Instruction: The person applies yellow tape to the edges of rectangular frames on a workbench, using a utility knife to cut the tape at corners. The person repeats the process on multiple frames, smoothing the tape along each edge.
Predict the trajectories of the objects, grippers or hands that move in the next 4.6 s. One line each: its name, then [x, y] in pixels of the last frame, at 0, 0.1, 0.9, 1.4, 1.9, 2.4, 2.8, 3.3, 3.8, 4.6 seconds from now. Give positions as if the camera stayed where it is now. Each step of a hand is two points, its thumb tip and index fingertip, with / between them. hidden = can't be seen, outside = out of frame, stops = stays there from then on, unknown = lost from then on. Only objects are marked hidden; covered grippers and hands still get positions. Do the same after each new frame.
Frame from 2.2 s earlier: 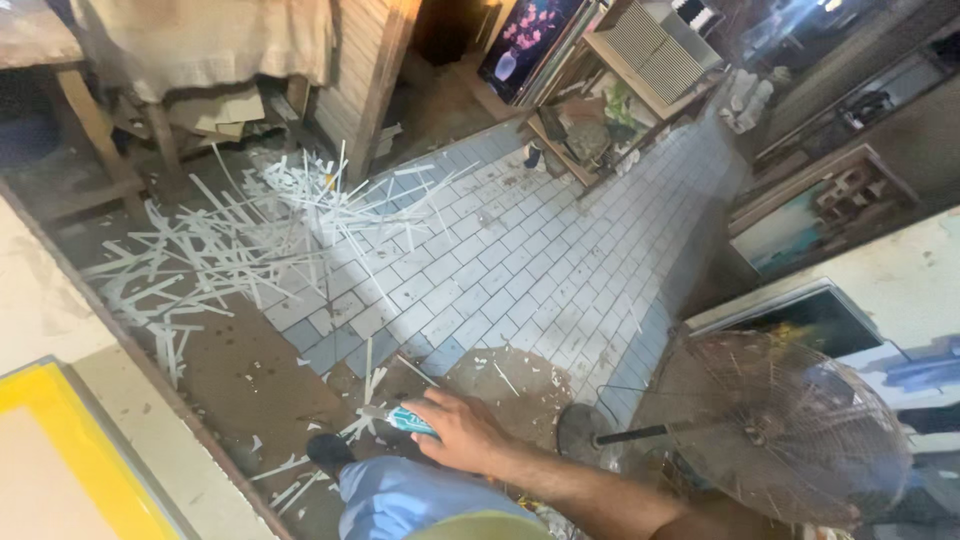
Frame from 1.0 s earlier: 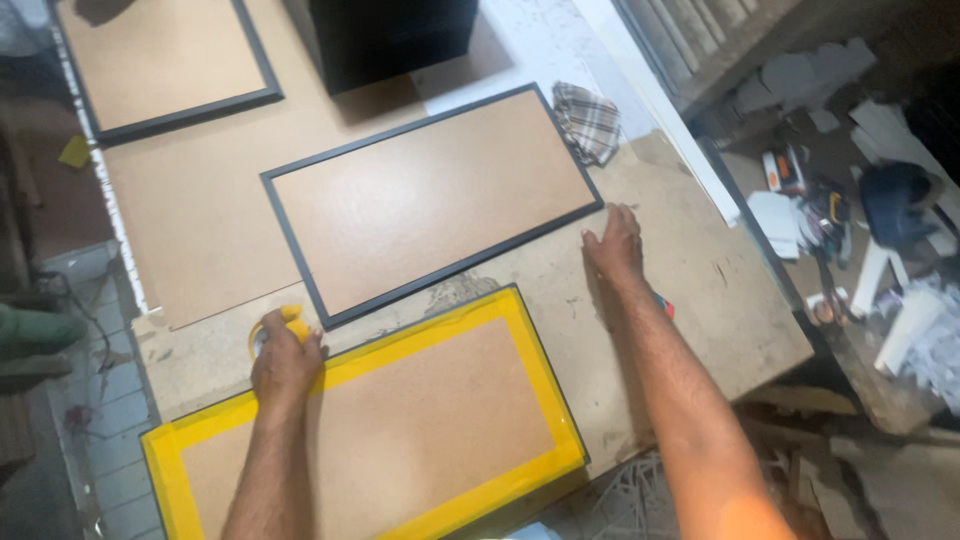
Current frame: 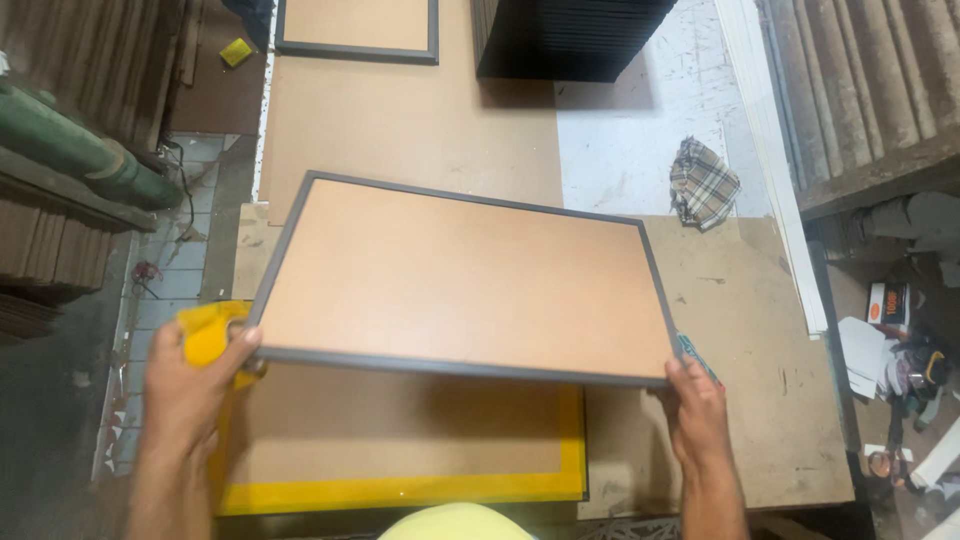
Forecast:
roll of yellow tape: [214, 336] [163, 410] [177, 469] [175, 488] outside [569, 491] [566, 484] [536, 535] [537, 525] [535, 524]
black rectangular frame with brown backing: [468, 279] [438, 322] [375, 390] [398, 393] [387, 434] stops
left hand: [247, 345]/[213, 326] [207, 408]/[178, 392] [222, 485]/[192, 444] [218, 496]/[175, 468] outside [594, 490]/[571, 469] [588, 489]/[553, 457] [555, 529]/[544, 512] [543, 501]/[550, 506] [539, 498]/[547, 506]
right hand: [673, 361]/[663, 349] [651, 407]/[640, 392] [575, 480]/[593, 462] [584, 471]/[599, 450] [628, 441]/[629, 412] [592, 479]/[583, 458] [578, 438]/[583, 434] [562, 315]/[566, 311] [549, 313]/[555, 308] [552, 313]/[556, 290]

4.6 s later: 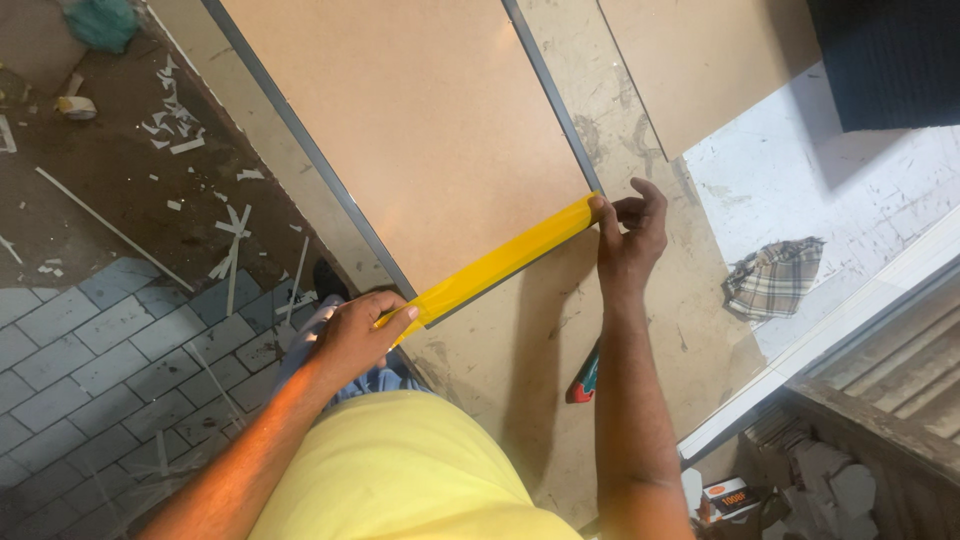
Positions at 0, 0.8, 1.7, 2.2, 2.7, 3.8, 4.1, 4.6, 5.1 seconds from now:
teal and red utility knife: [585, 374] [585, 374] [546, 335] [470, 334] [495, 317] [509, 293] [524, 217] [530, 28] [530, 28]
roll of yellow tape: [386, 324] [385, 318] [403, 324] [403, 333] [406, 321] [393, 290] [399, 225] [399, 124] outside
left hand: [413, 312]/[408, 322] [417, 309]/[407, 320] [433, 301]/[423, 305] [434, 298]/[426, 301] [441, 292]/[425, 303] [431, 278]/[421, 270] [419, 239]/[408, 222] [408, 154]/[410, 132] outside
right hand: [599, 199]/[628, 186] [521, 277]/[565, 212] [545, 341]/[540, 336] [462, 338]/[481, 339] [473, 326]/[501, 330] [473, 306]/[504, 304] [500, 228]/[539, 220] [436, 162]/[435, 173] [497, 304]/[494, 313]

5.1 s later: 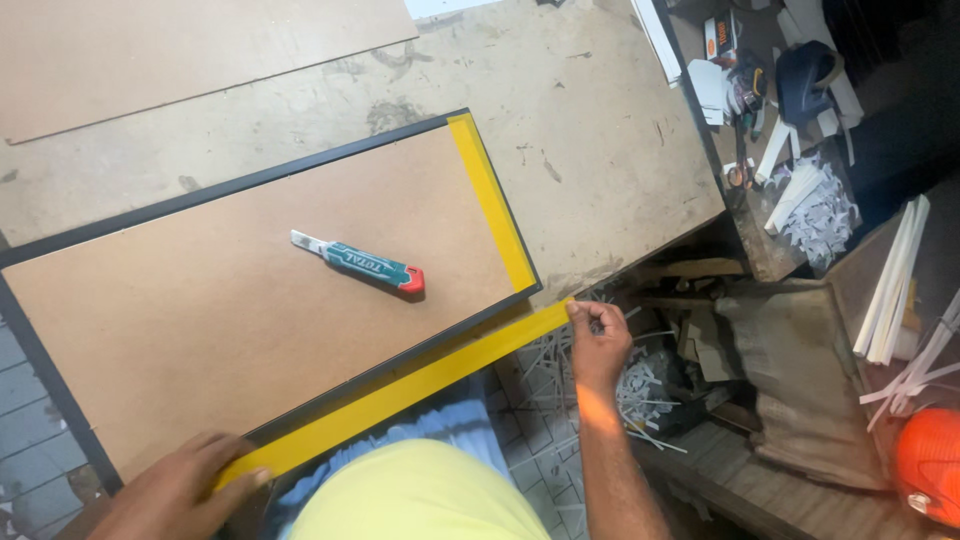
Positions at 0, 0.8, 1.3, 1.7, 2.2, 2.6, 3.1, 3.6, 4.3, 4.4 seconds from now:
roll of yellow tape: [225, 478] [193, 453] [200, 450] [207, 448] [194, 454] [205, 455] [71, 529] [88, 513] [112, 499] [116, 495]
left hand: [268, 474]/[248, 463] [210, 466]/[186, 471] [216, 458]/[195, 459] [226, 448]/[208, 440] [223, 449]/[204, 442] [238, 451]/[220, 444] [113, 524]/[113, 506] [131, 504]/[133, 485] [148, 487]/[149, 486] [151, 486]/[152, 486]
right hand: [565, 305]/[572, 308] [529, 281]/[535, 279] [532, 286]/[549, 274] [432, 376]/[453, 311] [485, 329]/[522, 274] [498, 321]/[504, 277] [522, 300]/[516, 262] stops

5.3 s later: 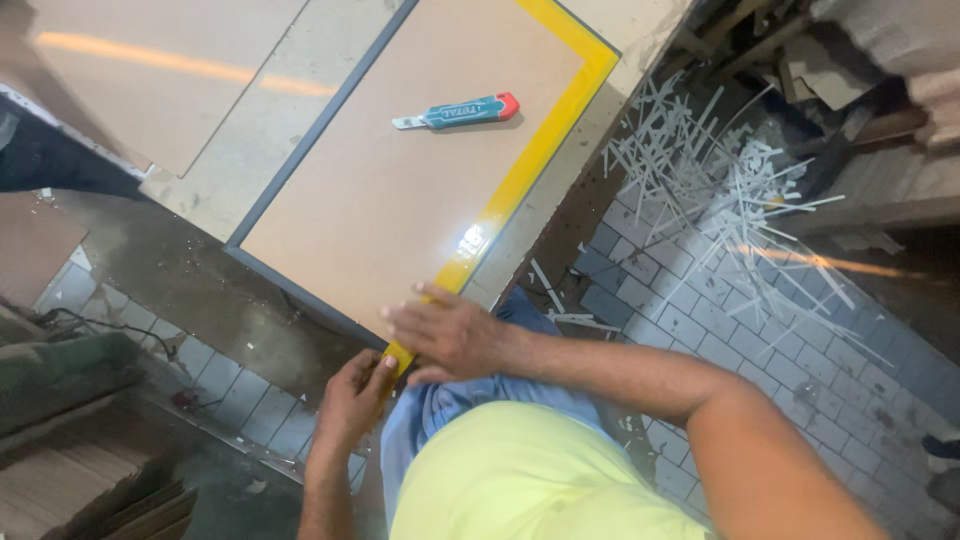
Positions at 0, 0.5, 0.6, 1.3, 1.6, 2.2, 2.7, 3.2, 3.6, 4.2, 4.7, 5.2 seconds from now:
teal and red utility knife: [461, 112] [431, 202] [433, 263] [444, 336] [423, 303] [445, 294] [453, 201] stops
roll of yellow tape: [381, 372] [383, 365] [388, 363] [395, 357] [401, 359] [373, 389] [407, 306] [435, 176] [262, 271] [274, 235] [276, 234] [274, 225]
left hand: [392, 360]/[390, 374] [399, 348]/[399, 358] [401, 345]/[400, 352] [396, 335]/[400, 342] [398, 341]/[397, 347] [373, 370]/[374, 361] [403, 279]/[404, 275] [450, 161]/[431, 144] [283, 239]/[277, 253] [286, 217]/[282, 232] [289, 216]/[282, 227] [284, 205]/[279, 216]
right hand: [416, 358]/[388, 314] [435, 209]/[441, 204] [430, 271]/[440, 267] [441, 351]/[466, 343] [406, 328]/[431, 304] [433, 326]/[456, 298] [473, 181]/[442, 138] [445, 128]/[451, 125] outside outside outside [480, 11]/outside

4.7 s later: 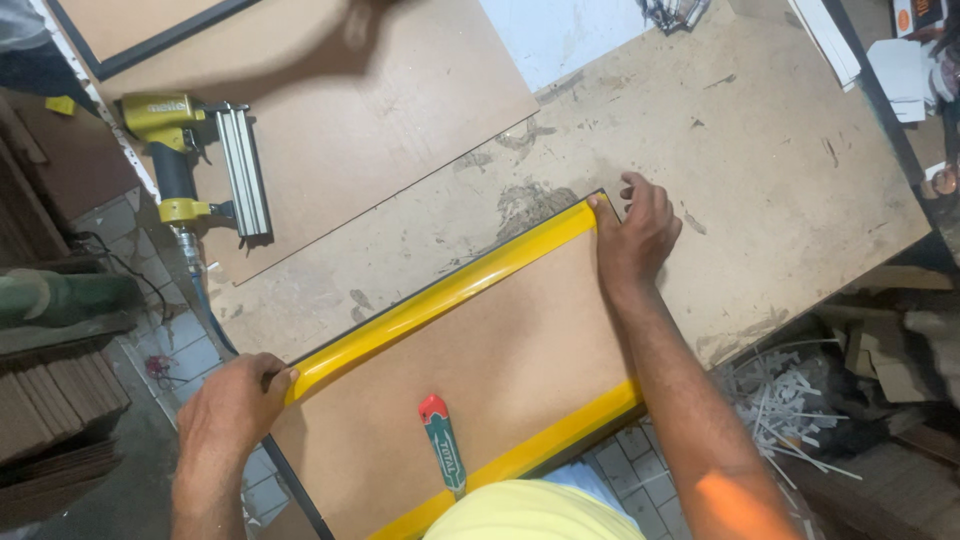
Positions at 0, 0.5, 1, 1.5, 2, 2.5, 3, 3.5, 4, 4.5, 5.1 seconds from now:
teal and red utility knife: [442, 445] [442, 445] [442, 445] [442, 445] [442, 445] [442, 445] [442, 445] [442, 445] [390, 415] [271, 413] [271, 438]
roll of yellow tape: [271, 387] [272, 383] [246, 392] [222, 404] [231, 405] [235, 403] [246, 405] [252, 394] [246, 387] [252, 381] [257, 375]
left hand: [290, 376]/[280, 373] [289, 370]/[281, 368] [279, 384]/[279, 354] [252, 403]/[246, 391] [254, 391]/[259, 400] [262, 384]/[262, 401] [272, 382]/[273, 386] [277, 367]/[277, 376] [269, 373]/[270, 367] [264, 368]/[273, 364] [266, 363]/[278, 356]
right hand: [585, 209]/[617, 185] [546, 244]/[607, 191] [532, 242]/[592, 189] [534, 236]/[591, 185] [530, 237]/[594, 183] [537, 236]/[601, 184] [339, 356]/[415, 290] [325, 449]/[326, 389] [410, 435]/[416, 414] [292, 422]/[300, 389] [295, 440]/[310, 410]

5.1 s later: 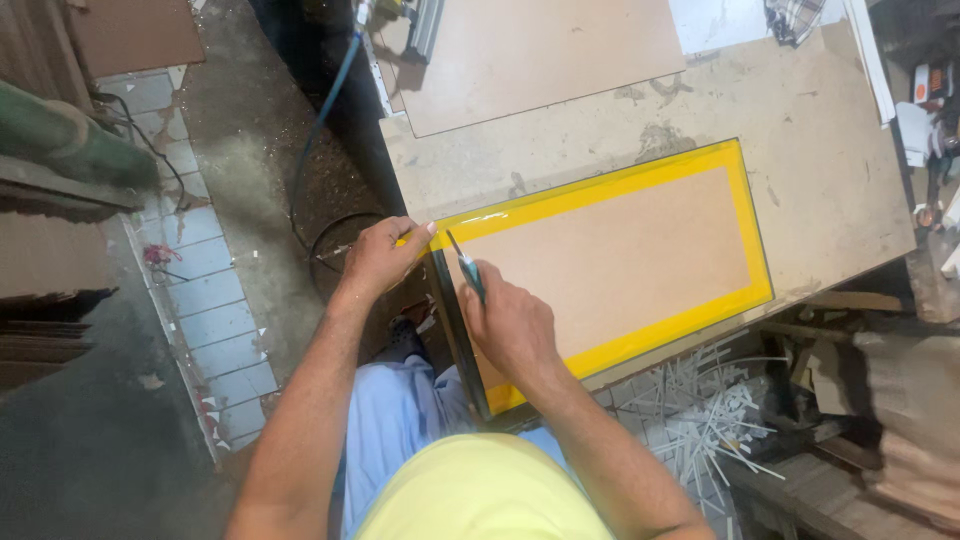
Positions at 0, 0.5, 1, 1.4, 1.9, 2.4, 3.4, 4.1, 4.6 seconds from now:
teal and red utility knife: [470, 272] [463, 193] [447, 231] [567, 324] [602, 427] [602, 427] [602, 427] [553, 437] [524, 442]
roll of yellow tape: [405, 245] [403, 251] [432, 371] [485, 474] [538, 465] [512, 493] [495, 477] [488, 457] [476, 454]
left hand: [430, 229]/[420, 235] [426, 224]/[413, 232] [436, 357]/[426, 348] [491, 450]/[481, 443] [545, 451]/[527, 442] [515, 483]/[508, 474] [486, 462]/[488, 453] [478, 442]/[477, 438] [464, 437]/[464, 433]
right hand: [467, 290]/[478, 270] [429, 219]/[474, 218] [424, 268]/[468, 237] [554, 319]/[569, 290] [531, 418]/[532, 411] [441, 273]/[448, 268] [426, 267]/[416, 216] [514, 367]/[511, 315] [535, 397]/[534, 385]

